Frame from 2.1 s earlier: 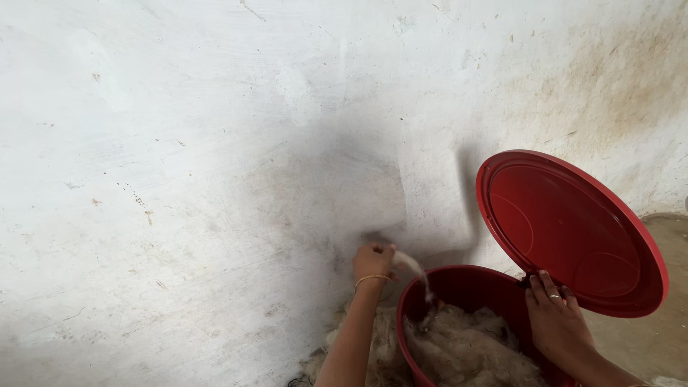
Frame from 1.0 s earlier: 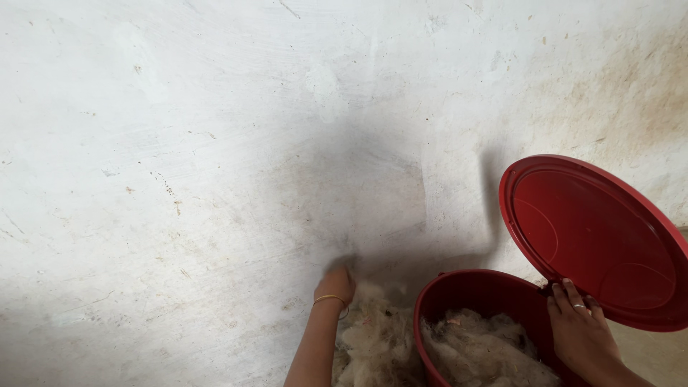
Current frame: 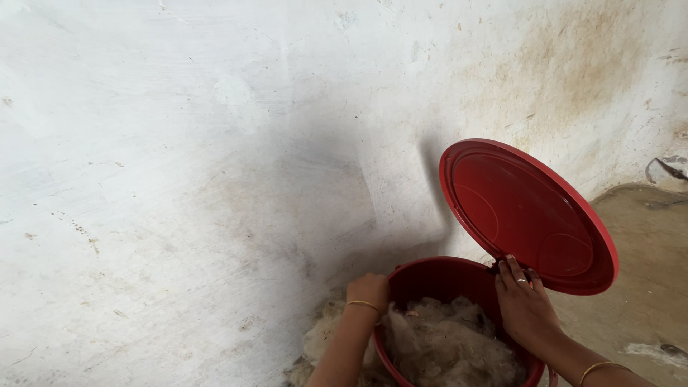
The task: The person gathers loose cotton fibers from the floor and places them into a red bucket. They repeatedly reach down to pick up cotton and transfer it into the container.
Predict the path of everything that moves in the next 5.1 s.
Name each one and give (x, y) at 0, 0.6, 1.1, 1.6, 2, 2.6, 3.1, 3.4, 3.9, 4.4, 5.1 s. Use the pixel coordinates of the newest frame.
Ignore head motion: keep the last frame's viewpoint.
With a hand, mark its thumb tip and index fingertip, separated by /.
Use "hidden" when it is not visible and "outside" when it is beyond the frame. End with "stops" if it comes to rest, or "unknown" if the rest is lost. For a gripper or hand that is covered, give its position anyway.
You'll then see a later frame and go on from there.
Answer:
left hand: (379, 299)/(380, 298) (312, 310)/(312, 304) (351, 297)/(350, 292) (430, 309)/(431, 305) (462, 322)/(459, 307) (392, 265)/(390, 266) (338, 328)/(334, 328) (345, 336)/(344, 333) (442, 311)/(446, 303) (456, 290)/(451, 291) (359, 297)/(370, 292)
right hand: (512, 304)/(503, 276) (517, 299)/(505, 273) (512, 299)/(502, 272) (501, 301)/(495, 275) (497, 300)/(491, 272) (509, 304)/(500, 277) (517, 300)/(504, 276) (516, 300)/(503, 274) (506, 303)/(498, 276) (503, 301)/(495, 275) (513, 302)/(500, 274)

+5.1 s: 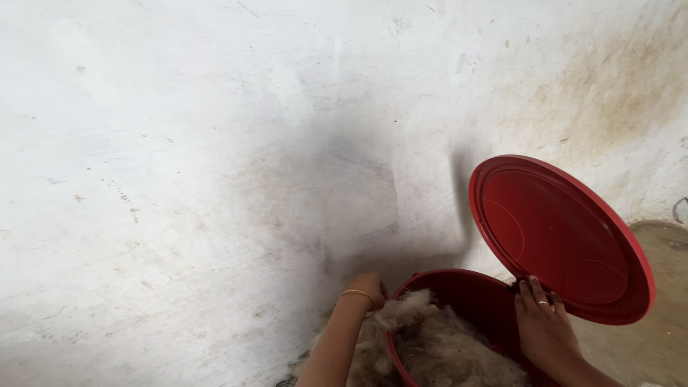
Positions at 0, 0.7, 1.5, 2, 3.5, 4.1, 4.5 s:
clump of cotton fibers: (400, 311) (369, 320) (351, 320) hidden hidden hidden hidden
left hand: (375, 302)/(386, 298) (345, 308)/(344, 302) (344, 327)/(334, 330) (423, 315)/(422, 309) (325, 314)/(325, 307) (328, 359)/(321, 345) (395, 307)/(391, 297)

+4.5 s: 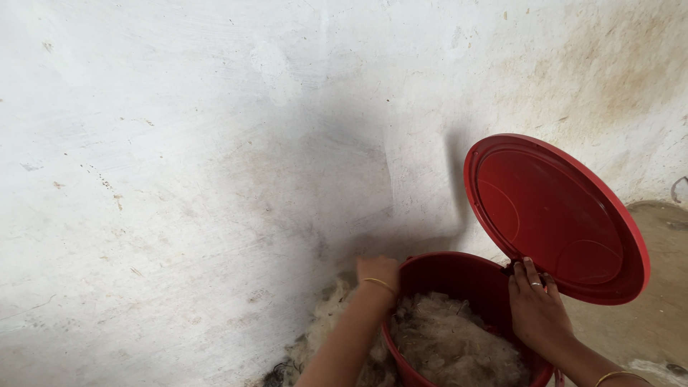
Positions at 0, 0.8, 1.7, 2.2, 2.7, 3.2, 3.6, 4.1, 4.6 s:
small cotton tuft: hidden hidden hidden (417, 275) (344, 289) (354, 297) hidden hidden hidden
left hand: (389, 288)/(385, 279) (410, 299)/(412, 298) (450, 304)/(449, 294) (403, 257)/(405, 261) (328, 267)/(330, 268) (335, 300)/(348, 288) (354, 285)/(356, 283) (437, 311)/(441, 303) (409, 280)/(411, 284)

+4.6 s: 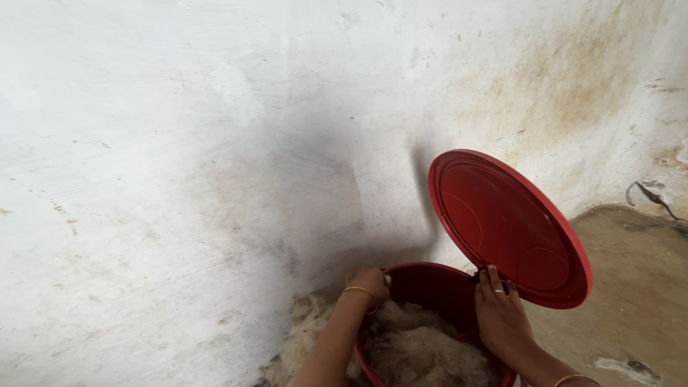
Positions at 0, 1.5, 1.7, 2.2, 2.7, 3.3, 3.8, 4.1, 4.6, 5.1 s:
left hand: (381, 293)/(384, 297) (378, 328)/(379, 320) (383, 311)/(383, 312) (353, 280)/(354, 280) (380, 294)/(378, 294) (386, 304)/(385, 303) (386, 310)/(381, 311) (391, 312)/(387, 316) (390, 316)/(387, 310) (384, 330)/(386, 316)

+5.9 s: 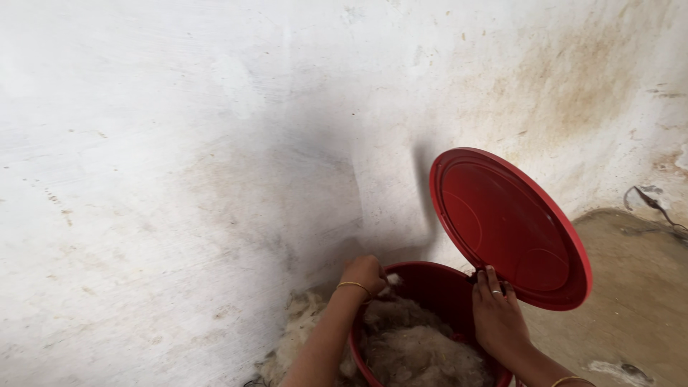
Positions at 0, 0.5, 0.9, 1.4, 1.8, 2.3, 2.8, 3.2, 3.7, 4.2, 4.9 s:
small cotton tuft: (392, 281) (321, 288) (311, 304) hidden hidden hidden hidden hidden hidden hidden hidden
long clump of cotton fibers: hidden hidden hidden hidden hidden (378, 321) (361, 307) (343, 304) (332, 309) (324, 316) hidden
left hand: (379, 282)/(384, 282) (306, 294)/(309, 289) (290, 297)/(296, 295) (373, 293)/(374, 290) (373, 338)/(368, 338) (371, 306)/(369, 306) (343, 287)/(346, 286) (304, 285)/(309, 288) (287, 289)/(291, 287) (294, 297)/(293, 298) (373, 334)/(370, 339)

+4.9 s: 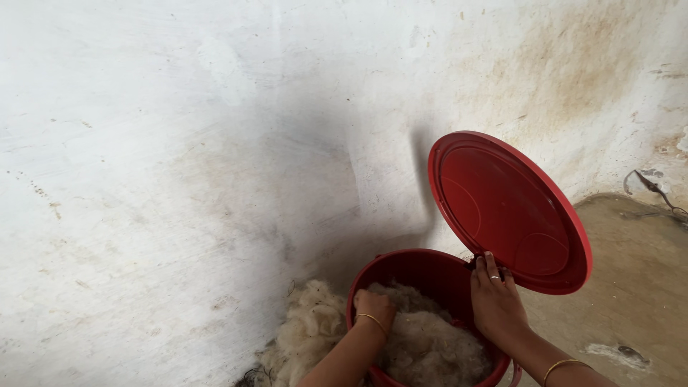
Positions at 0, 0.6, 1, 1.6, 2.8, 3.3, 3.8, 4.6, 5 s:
cotton tuft: hidden (371, 302) (341, 293) (330, 302) hidden hidden hidden hidden hidden
left hand: (373, 321)/(370, 326) (358, 275)/(358, 277) (315, 294)/(317, 294) (307, 300)/(305, 298) (352, 279)/(352, 280) (300, 297)/(303, 292) (370, 302)/(373, 296) (368, 312)/(370, 313) (355, 283)/(358, 286)

